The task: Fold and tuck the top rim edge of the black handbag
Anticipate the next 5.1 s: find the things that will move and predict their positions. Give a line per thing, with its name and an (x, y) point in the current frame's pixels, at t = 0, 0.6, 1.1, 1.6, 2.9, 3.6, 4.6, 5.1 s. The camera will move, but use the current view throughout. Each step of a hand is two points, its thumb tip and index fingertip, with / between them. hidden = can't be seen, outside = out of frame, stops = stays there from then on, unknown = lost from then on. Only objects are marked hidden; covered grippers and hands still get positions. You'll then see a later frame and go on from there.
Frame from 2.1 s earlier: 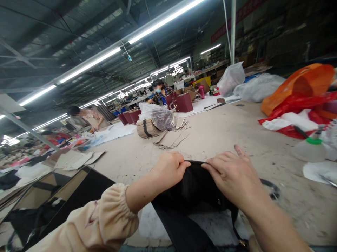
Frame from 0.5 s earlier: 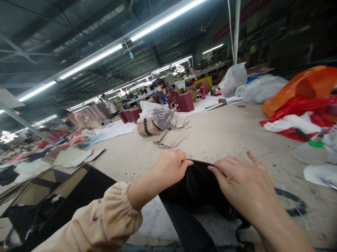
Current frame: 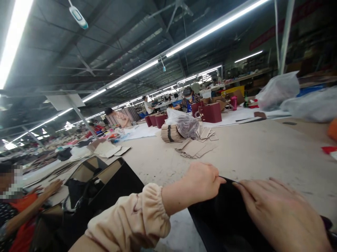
black handbag: (226, 220) (242, 225) (247, 225) (248, 226) (270, 244) (279, 245) (272, 251) (271, 251)
left hand: (226, 181)/(217, 182) (227, 183)/(222, 185) (229, 177)/(222, 182) (229, 177)/(221, 182) (238, 187)/(232, 188) (241, 178)/(233, 185) (237, 178)/(230, 186) (237, 179)/(231, 186)
right hand: (243, 189)/(241, 194) (260, 187)/(265, 201) (262, 189)/(270, 204) (254, 192)/(259, 194) (264, 189)/(268, 198) (271, 190)/(277, 201) (254, 186)/(256, 193) (255, 183)/(256, 194)

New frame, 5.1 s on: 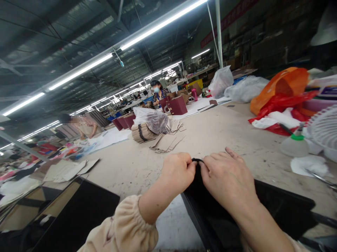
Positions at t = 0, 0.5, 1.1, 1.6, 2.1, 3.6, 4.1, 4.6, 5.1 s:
black handbag: (219, 213) (221, 207) (222, 208) (221, 209) (220, 210) (213, 211) (212, 208) stops
left hand: (194, 163)/(190, 171) (196, 166)/(193, 170) (194, 168)/(193, 165) (190, 163)/(187, 171) (189, 160)/(188, 168) (187, 166)/(187, 168) (185, 172)/(183, 166) (183, 163)/(182, 166) (182, 163)/(181, 165)
right hand: (205, 163)/(207, 171) (204, 161)/(201, 161) (204, 160)/(204, 163) (204, 161)/(204, 165) (204, 159)/(205, 166) (198, 162)/(195, 160) (198, 160)/(196, 160) stops

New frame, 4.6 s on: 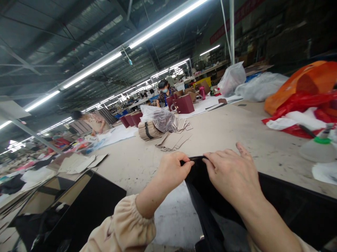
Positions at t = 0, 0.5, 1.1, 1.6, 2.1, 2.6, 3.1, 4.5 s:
right hand: (207, 159)/(205, 158) (208, 159)/(206, 158) (209, 158)/(207, 158) (209, 158)/(207, 158) (210, 157)/(208, 157) (209, 157)/(208, 158) (209, 158)/(207, 158) (200, 157)/(203, 163)

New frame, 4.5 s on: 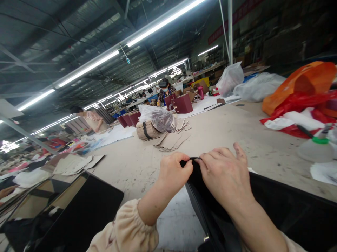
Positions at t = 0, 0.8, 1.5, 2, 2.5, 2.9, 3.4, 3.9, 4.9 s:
black handbag: (221, 216) (222, 213) (217, 212) (217, 213) (219, 212) (219, 209) (221, 210) (219, 204) (221, 193)
left hand: (188, 162)/(190, 161) (187, 175)/(179, 156) (182, 165)/(184, 160) (183, 164)/(186, 163) (189, 164)/(190, 165) (188, 162)/(190, 164) (192, 162)/(191, 166) (197, 163)/(197, 163) (190, 159)/(185, 167)
right hand: (200, 158)/(203, 164) (201, 160)/(200, 158) (201, 160)/(200, 159) (202, 159)/(202, 158) (202, 159)/(202, 157) (202, 158)/(202, 157) (202, 158)/(202, 158) (213, 161)/(213, 148) (237, 169)/(237, 174)

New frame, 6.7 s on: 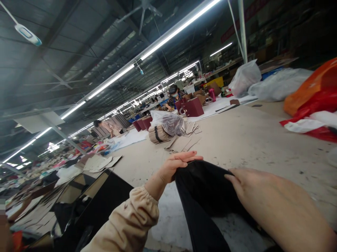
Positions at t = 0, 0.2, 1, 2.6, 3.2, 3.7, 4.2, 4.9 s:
black handbag: (211, 200) (211, 199) (209, 200) (208, 200) (210, 203) (219, 206) (222, 206) (225, 208)
left hand: (189, 166)/(197, 154) (192, 163)/(197, 155) (195, 162)/(196, 157) (179, 163)/(181, 159) (194, 164)/(188, 172) (195, 163)/(193, 171) (186, 147)/(194, 153) (203, 162)/(198, 160)

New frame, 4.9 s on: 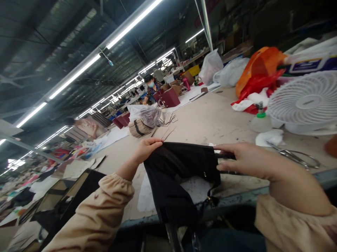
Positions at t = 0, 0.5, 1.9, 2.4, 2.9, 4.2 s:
black handbag: (179, 172) (181, 173) outside (168, 207) (144, 216) (157, 207)
left hand: (163, 143)/(163, 143) (159, 143)/(155, 153) unknown
right hand: (220, 164)/(210, 147) (223, 148)/(221, 146) outside outside/(124, 247) (122, 250)/(115, 245) (135, 205)/(139, 207)

